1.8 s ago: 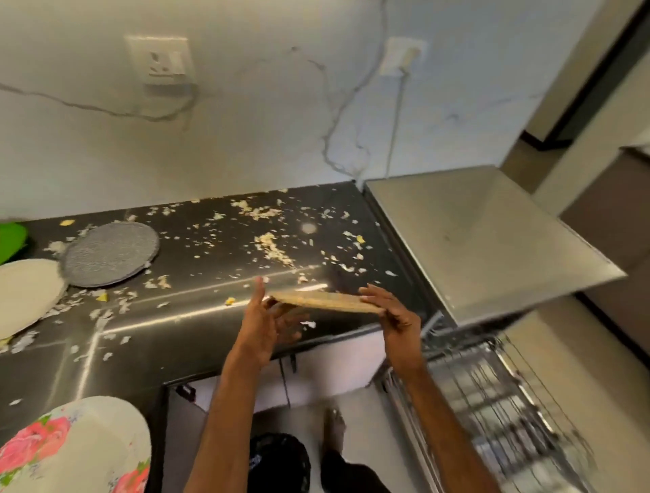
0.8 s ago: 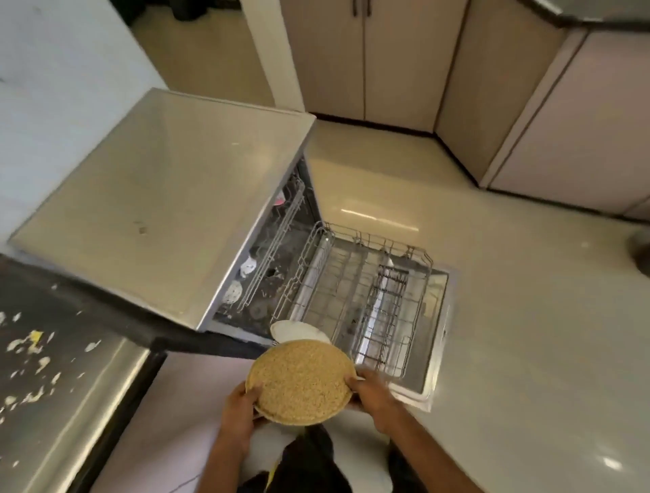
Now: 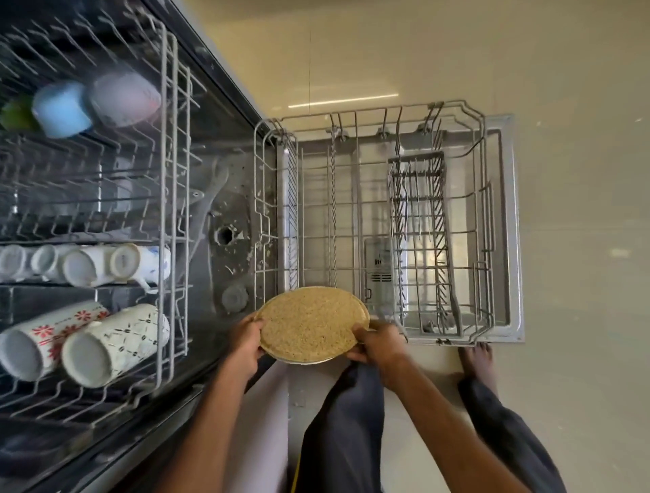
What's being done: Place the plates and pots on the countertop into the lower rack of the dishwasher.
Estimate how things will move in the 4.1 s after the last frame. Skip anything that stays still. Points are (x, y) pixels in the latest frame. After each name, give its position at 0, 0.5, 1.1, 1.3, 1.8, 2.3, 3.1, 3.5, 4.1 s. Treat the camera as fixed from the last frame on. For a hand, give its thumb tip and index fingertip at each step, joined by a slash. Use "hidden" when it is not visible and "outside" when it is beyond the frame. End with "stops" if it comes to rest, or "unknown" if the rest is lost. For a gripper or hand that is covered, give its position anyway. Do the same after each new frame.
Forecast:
tan speckled plate: (312, 324) (310, 305) (308, 306) (295, 315) (295, 315) hidden hidden hidden hidden
left hand: (263, 322)/(265, 314) (267, 314)/(270, 303) (266, 317)/(261, 312) (261, 337)/(261, 325) outside unknown
right hand: (353, 330)/(354, 329) (348, 321)/(350, 316) (354, 321)/(359, 322) (358, 328)/(357, 326) outside unknown

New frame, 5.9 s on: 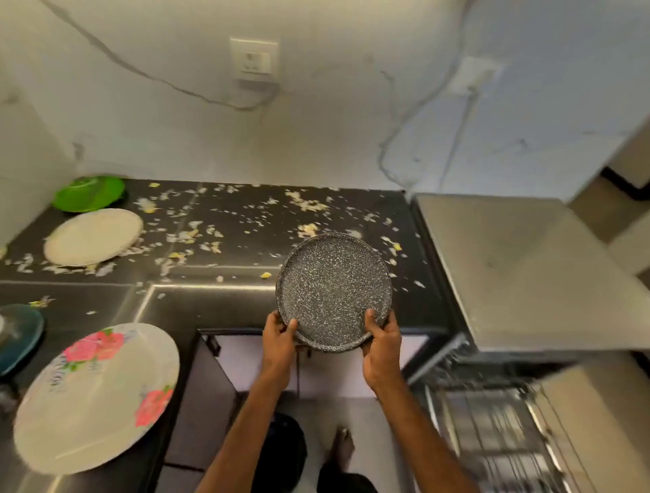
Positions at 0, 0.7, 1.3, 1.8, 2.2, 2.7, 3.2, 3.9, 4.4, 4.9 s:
gray speckled plate: (334, 292) outside (559, 478) (497, 432) (483, 425) (487, 424) (480, 425) (475, 425) (513, 432) (576, 477)
left hand: (293, 324)/(291, 314) (500, 441)/(498, 451) (513, 451)/(502, 422) (483, 412)/(479, 396) (467, 403)/(462, 392) (465, 399)/(466, 393) (462, 399)/(460, 392) (460, 400)/(453, 392) (496, 408)/(489, 397) (534, 362)/(523, 363)
right hand: (363, 302)/(371, 297) outside outside (508, 467)/(516, 471) (493, 455)/(497, 459) (491, 447)/(497, 453) (487, 446)/(489, 456) (482, 448)/(481, 457) (524, 461)/(516, 465) (533, 391)/(527, 402)

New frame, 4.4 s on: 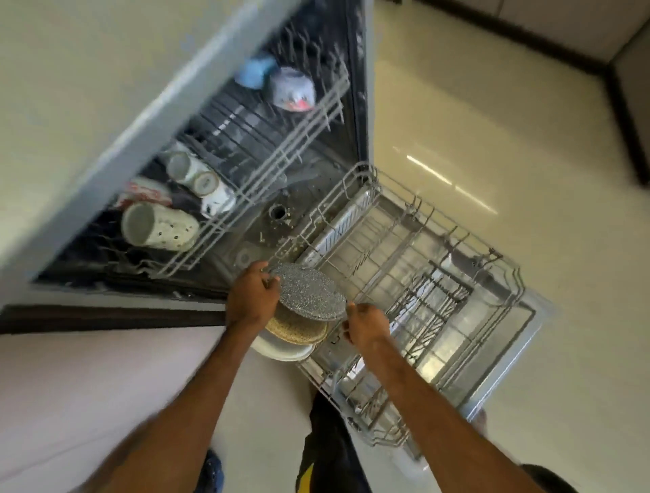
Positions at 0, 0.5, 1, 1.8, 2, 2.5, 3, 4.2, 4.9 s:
right hand: (350, 305)/(344, 319) outside unknown

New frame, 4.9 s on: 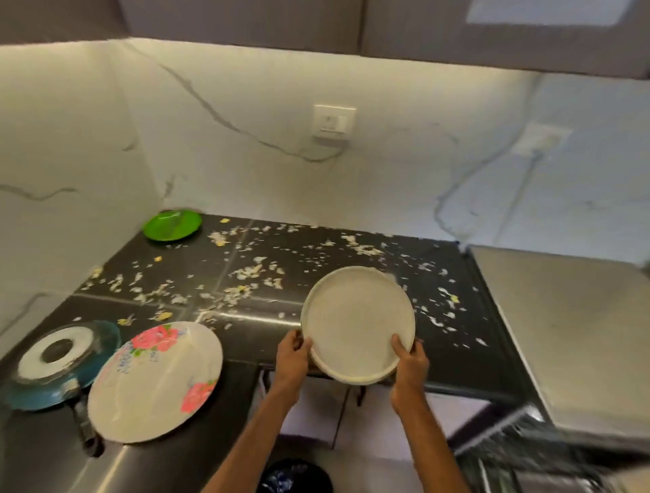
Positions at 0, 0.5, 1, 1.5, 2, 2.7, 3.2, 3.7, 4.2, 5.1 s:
cream plate: (357, 324) (561, 475) outside outside outside outside outside outside outside hidden
left hand: (309, 341)/(313, 336) (475, 436)/(481, 419) outside outside outside outside (539, 488)/(535, 477) (533, 475)/(526, 461) outside (335, 476)/(335, 471)
right hand: (393, 337)/(399, 332) outside outside outside outside outside outside outside outside (377, 486)/(370, 492)

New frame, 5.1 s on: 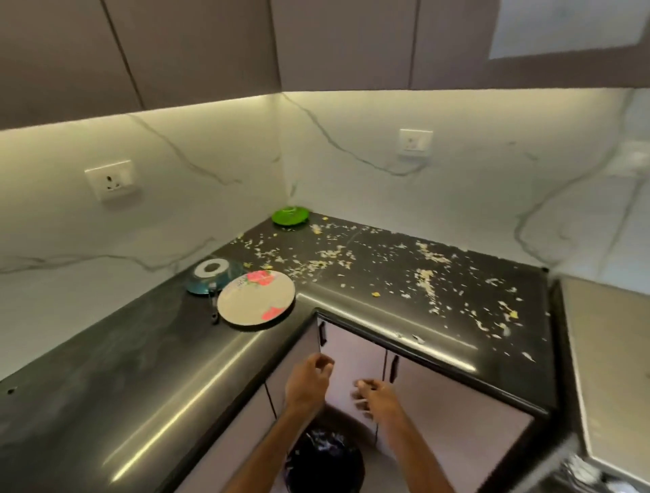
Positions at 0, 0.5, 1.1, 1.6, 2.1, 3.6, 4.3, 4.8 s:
large white plate with pink roses: (256, 298) (256, 298) (259, 295) (276, 287) (321, 275) outside outside outside
left hand: (332, 365)/(334, 364) (253, 323)/(254, 323) (250, 324)/(238, 328) (248, 306)/(254, 305) (301, 300)/(303, 296) outside outside outside
right hand: (360, 386)/(355, 390) (292, 315)/(289, 318) (295, 289)/(302, 288) (301, 283)/(299, 286) (336, 299)/(339, 294) outside outside outside

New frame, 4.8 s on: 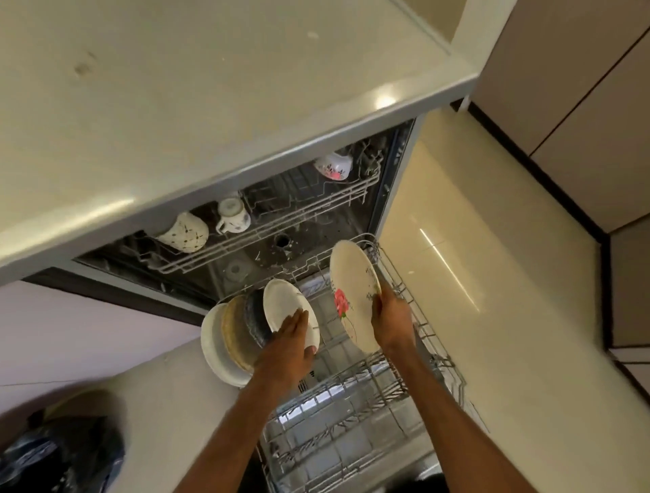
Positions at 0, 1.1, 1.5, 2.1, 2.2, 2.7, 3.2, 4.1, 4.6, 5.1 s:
large white plate with pink roses: (356, 296) (334, 295) (331, 291) (283, 365) (283, 365) hidden hidden hidden hidden hidden
left hand: (313, 342)/(304, 305) (328, 345)/(321, 315) (322, 344)/(309, 308) (89, 417)/(57, 331) outside unknown
right hand: (376, 298)/(377, 271) (336, 302)/(351, 275) (332, 324)/(354, 291) (96, 400)/(109, 319) outside/(21, 353) unknown

